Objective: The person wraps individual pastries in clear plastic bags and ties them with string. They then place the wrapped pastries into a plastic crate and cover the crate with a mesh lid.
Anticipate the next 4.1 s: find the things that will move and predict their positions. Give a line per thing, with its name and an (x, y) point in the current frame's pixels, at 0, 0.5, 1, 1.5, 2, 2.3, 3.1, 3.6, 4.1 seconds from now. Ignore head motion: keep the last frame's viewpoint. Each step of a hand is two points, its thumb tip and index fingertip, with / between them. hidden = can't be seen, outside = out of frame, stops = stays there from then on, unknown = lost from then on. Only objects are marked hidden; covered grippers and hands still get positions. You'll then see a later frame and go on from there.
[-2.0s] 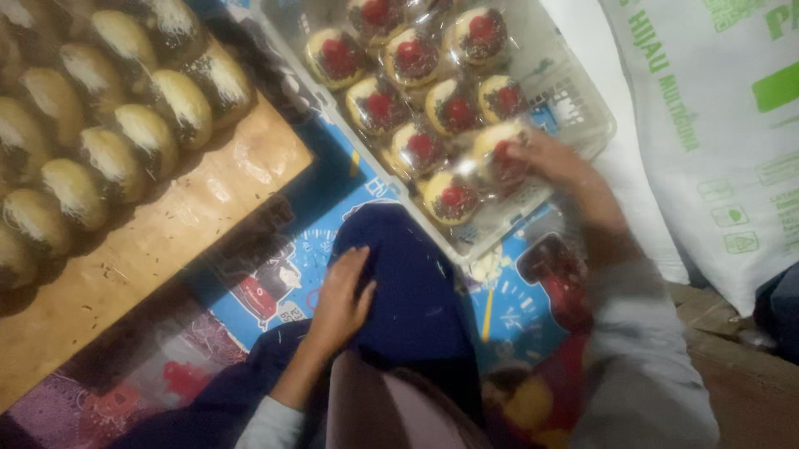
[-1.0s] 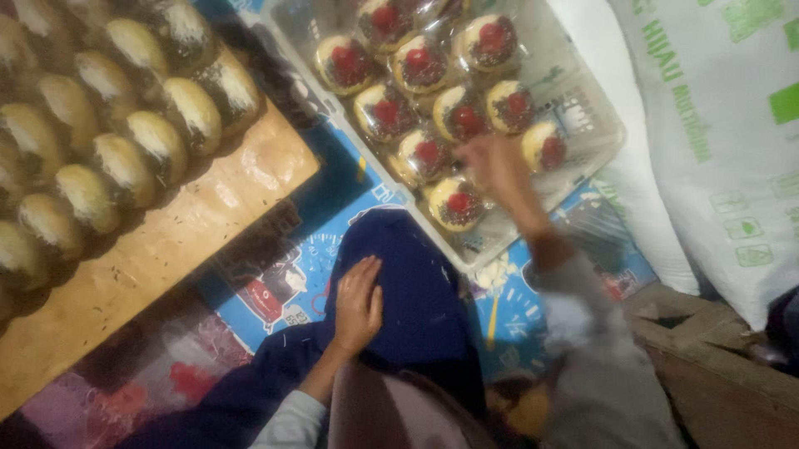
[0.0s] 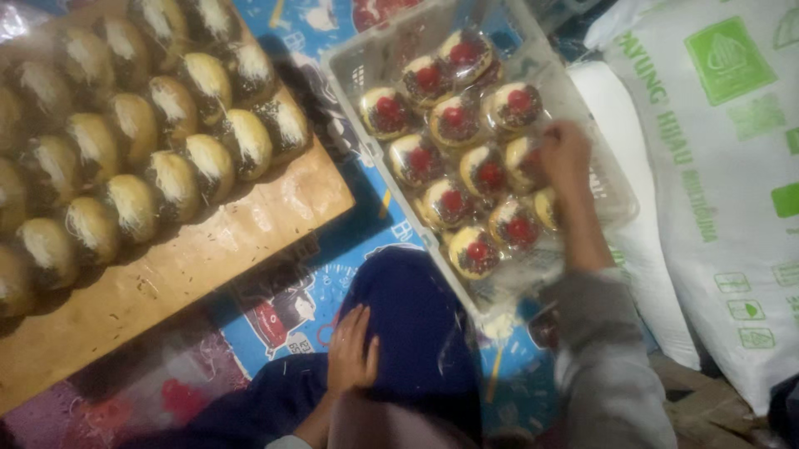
white plastic crate: (481, 162) (481, 162) (481, 162) (481, 162) (481, 162) (481, 162) (481, 162) (489, 120) (514, 143)
left hand: (373, 338)/(364, 308) (377, 340)/(368, 310) (379, 345)/(371, 315) (379, 344)/(370, 315) (377, 340)/(367, 312) (376, 340)/(366, 310) (411, 181)/(374, 143) (393, 170)/(384, 127) (393, 182)/(387, 137)
right hand: (535, 135)/(537, 130) (475, 35)/(498, 29) (481, 60)/(484, 59) (423, 108)/(429, 79) (409, 116)/(413, 79) (466, 91)/(470, 92) (436, 145)/(424, 131) outside outside

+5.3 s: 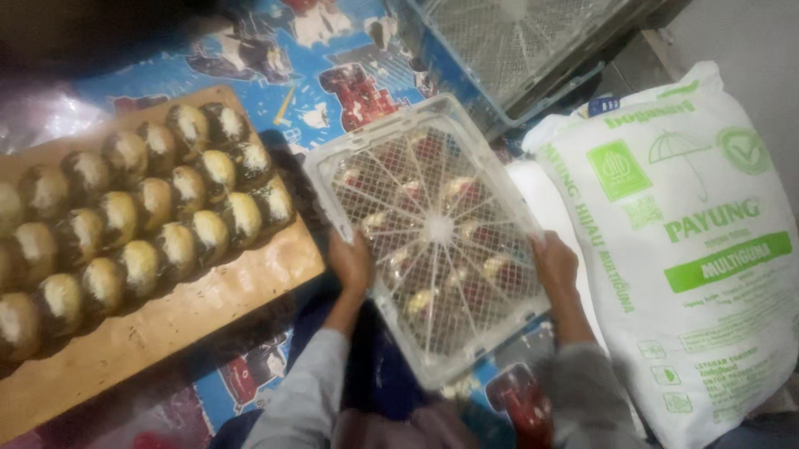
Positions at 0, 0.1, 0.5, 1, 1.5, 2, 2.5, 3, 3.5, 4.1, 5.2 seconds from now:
white plastic crate: (437, 243) (443, 239) (445, 199) (445, 199) (445, 199) (437, 203) (433, 191) (422, 185) stops
white mesh lid: (438, 229) (444, 232) (448, 217) (453, 211) (443, 202) (444, 209) (435, 185) (422, 173) stops
pair of grey mesh lids: (524, 19) (524, 19) (524, 19) (524, 19) (524, 19) (524, 19) (524, 19) (524, 19) (535, 0) (538, 9) (708, 149)
wrapped pastry with red topping: (504, 272) (506, 274) (503, 266) (503, 266) (503, 266) (500, 266) (485, 247) (470, 231) (477, 218) stops
left hand: (361, 230)/(345, 226) (358, 232)/(343, 227) (360, 224)/(338, 214) (369, 222)/(341, 203) (364, 219)/(339, 202) (361, 226)/(346, 219) (371, 216)/(352, 209) (397, 220)/(384, 188) (394, 224)/(383, 195) (390, 228)/(378, 197) (395, 224)/(382, 196)
right hand: (535, 239)/(544, 239) (536, 243)/(544, 235) (538, 243)/(548, 234) (526, 190)/(532, 192) (516, 183)/(523, 181) (522, 192)/(523, 197) (505, 171)/(512, 173) (506, 142)/(508, 140) (541, 74)/(579, 87) (545, 78)/(563, 78) (722, 259)/(742, 265)

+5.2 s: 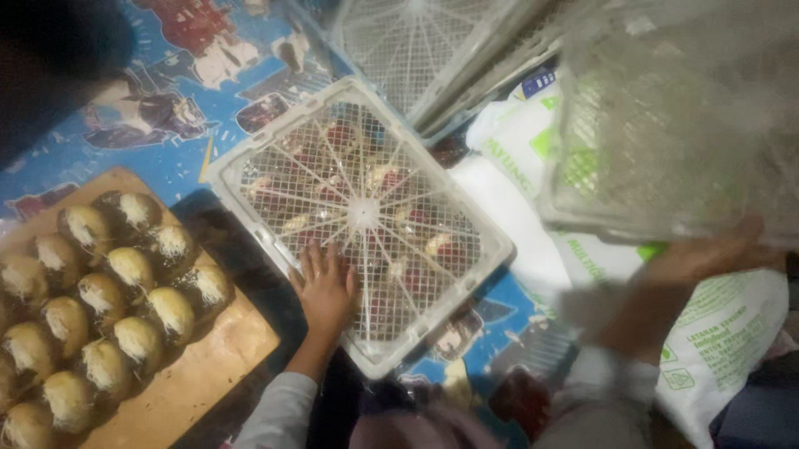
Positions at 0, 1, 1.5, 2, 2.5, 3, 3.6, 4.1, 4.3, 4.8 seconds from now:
pair of grey mesh lids: (687, 118) (679, 173) (660, 162) (635, 142) (615, 114) (633, 98) (651, 119) (667, 139) stops
small stack of white mesh lids: (418, 25) (418, 25) (418, 25) (418, 25) (418, 25) (418, 25) (409, 2) (453, 8) (592, 18) (661, 47)
left hand: (353, 270)/(330, 242) (356, 265)/(335, 235) (356, 265)/(335, 235) (358, 263)/(336, 235) (361, 260)/(340, 233) (358, 257)/(336, 231) (350, 263)/(330, 235) (350, 270)/(329, 246) (357, 270)/(334, 243) (367, 267)/(347, 240)
right hand: (748, 210)/(777, 207) (618, 314)/(668, 259) (626, 243)/(641, 222) (615, 221)/(649, 214) (618, 146)/(629, 140) (615, 112)/(646, 103) (464, 25)/(516, 34) outside (627, 62)/(674, 37) (622, 180)/(687, 129)

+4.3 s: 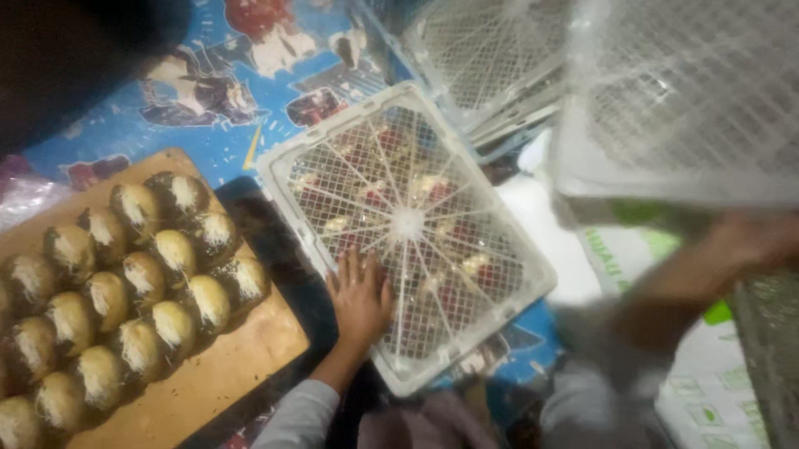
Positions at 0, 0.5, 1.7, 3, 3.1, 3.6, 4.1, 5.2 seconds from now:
white plastic crate: (406, 237) (406, 237) (406, 237) (406, 237) (406, 237) (406, 237) (441, 232) (427, 205)
white mesh lid: (407, 224) (407, 224) (407, 224) (407, 224) (407, 224) (407, 224) (439, 216) (426, 191)
small stack of white mesh lids: (693, 87) (744, 126) outside (728, 222) stops
thick stack of mesh lids: (493, 44) (493, 44) (493, 44) (585, 1) outside (709, 29) outside (793, 196)
blue plastic crate: (456, 75) (456, 75) (456, 75) (456, 75) (456, 75) (456, 75) (456, 75) (528, 27)
wrapped pastry with red topping: (478, 271) (478, 271) (478, 271) (478, 271) (478, 271) (478, 271) (510, 253) (491, 241)
left hand: (388, 281)/(371, 250) (399, 280)/(384, 250) (535, 285)/(518, 254) (398, 262)/(363, 232) (400, 264)/(366, 231) (407, 279)/(373, 250) (404, 293)/(363, 283) (382, 283)/(371, 281)
right hand: (707, 133)/(755, 117) (670, 245)/(747, 207) (775, 313)/(786, 286) (626, 49)/(688, 83) (629, 43)/(682, 72) (723, 74)/(788, 71) (690, 256)/(753, 231) (575, 37)/(591, 38)

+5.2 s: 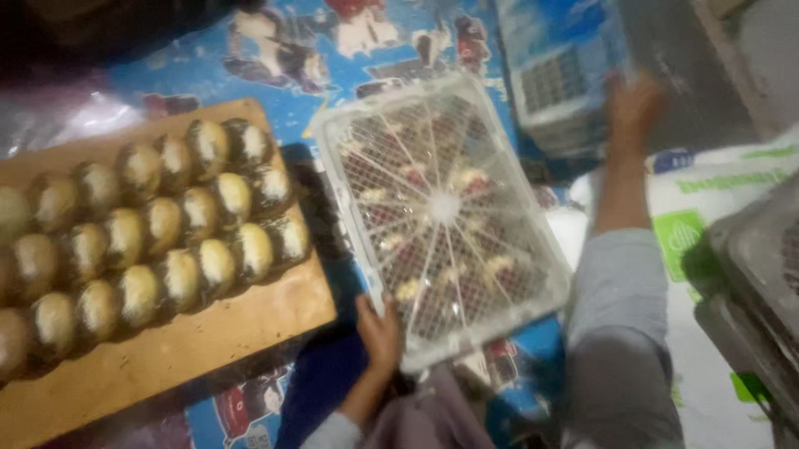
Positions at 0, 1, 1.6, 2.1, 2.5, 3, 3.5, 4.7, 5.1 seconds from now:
white plastic crate: (443, 222) (468, 129) (493, 130) (517, 131) (517, 131) (462, 87) (500, 69) hidden hidden
white mesh lid: (444, 207) (469, 112) (503, 96) (538, 80) (538, 80) (457, 62) (496, 53) hidden hidden
blue plastic crate: (562, 62) (677, 186) (627, 162) (455, 350) (476, 381) (455, 330) stops
wrapped pastry with red topping: (502, 269) (498, 198) hidden hidden hidden hidden hidden hidden hidden
clear plastic bag with red logo: hidden hidden hidden hidden hidden hidden hidden (188, 419) outside
left hand: (388, 296)/(376, 292) (388, 158)/(378, 140) (429, 123)/(411, 107) (326, 346)/(353, 323) (380, 364)/(367, 338) (401, 295)/(387, 262) (445, 166)/(457, 147) (254, 433)/(248, 428) outside/(146, 448)
right hand: (607, 77)/(622, 80) (687, 253)/(718, 257) (570, 314)/(586, 316) outside outside (511, 156)/(534, 148) (582, 113)/(583, 119) (334, 313)/(326, 292) outside/(170, 447)

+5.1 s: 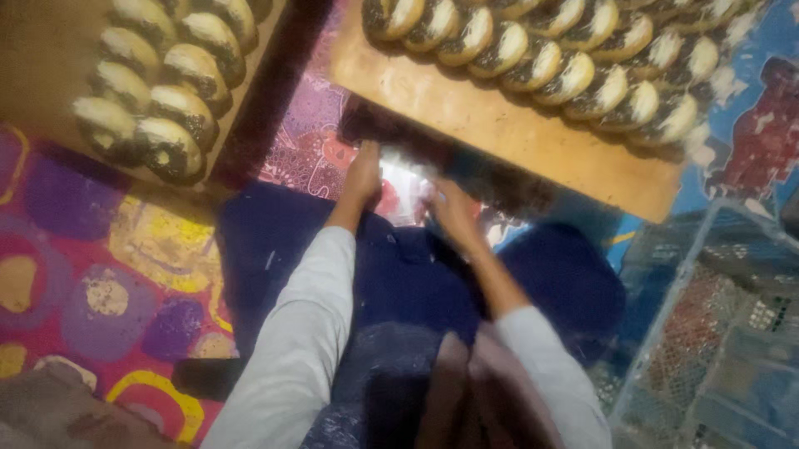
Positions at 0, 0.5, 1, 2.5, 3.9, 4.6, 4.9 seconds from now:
clear plastic bag with red logo: (397, 187) (396, 182) (401, 181) (374, 185) (311, 94) (367, 116) (355, 183)
chocolate and cheese donut: (393, 15) (393, 15) (393, 15) (393, 15) (381, 60) (363, 126) (346, 187)
left hand: (373, 168)/(377, 156) (378, 170)/(382, 161) (384, 179)/(392, 166) (364, 196)/(363, 175) (265, 93)/(302, 74) (388, 172)/(360, 149) (360, 233)/(349, 207)
right hand: (431, 194)/(432, 181) (410, 169)/(413, 163) (403, 163)/(421, 162) (379, 174)/(379, 171) (370, 95)/(404, 39) (355, 154)/(377, 108) (350, 200)/(355, 159)

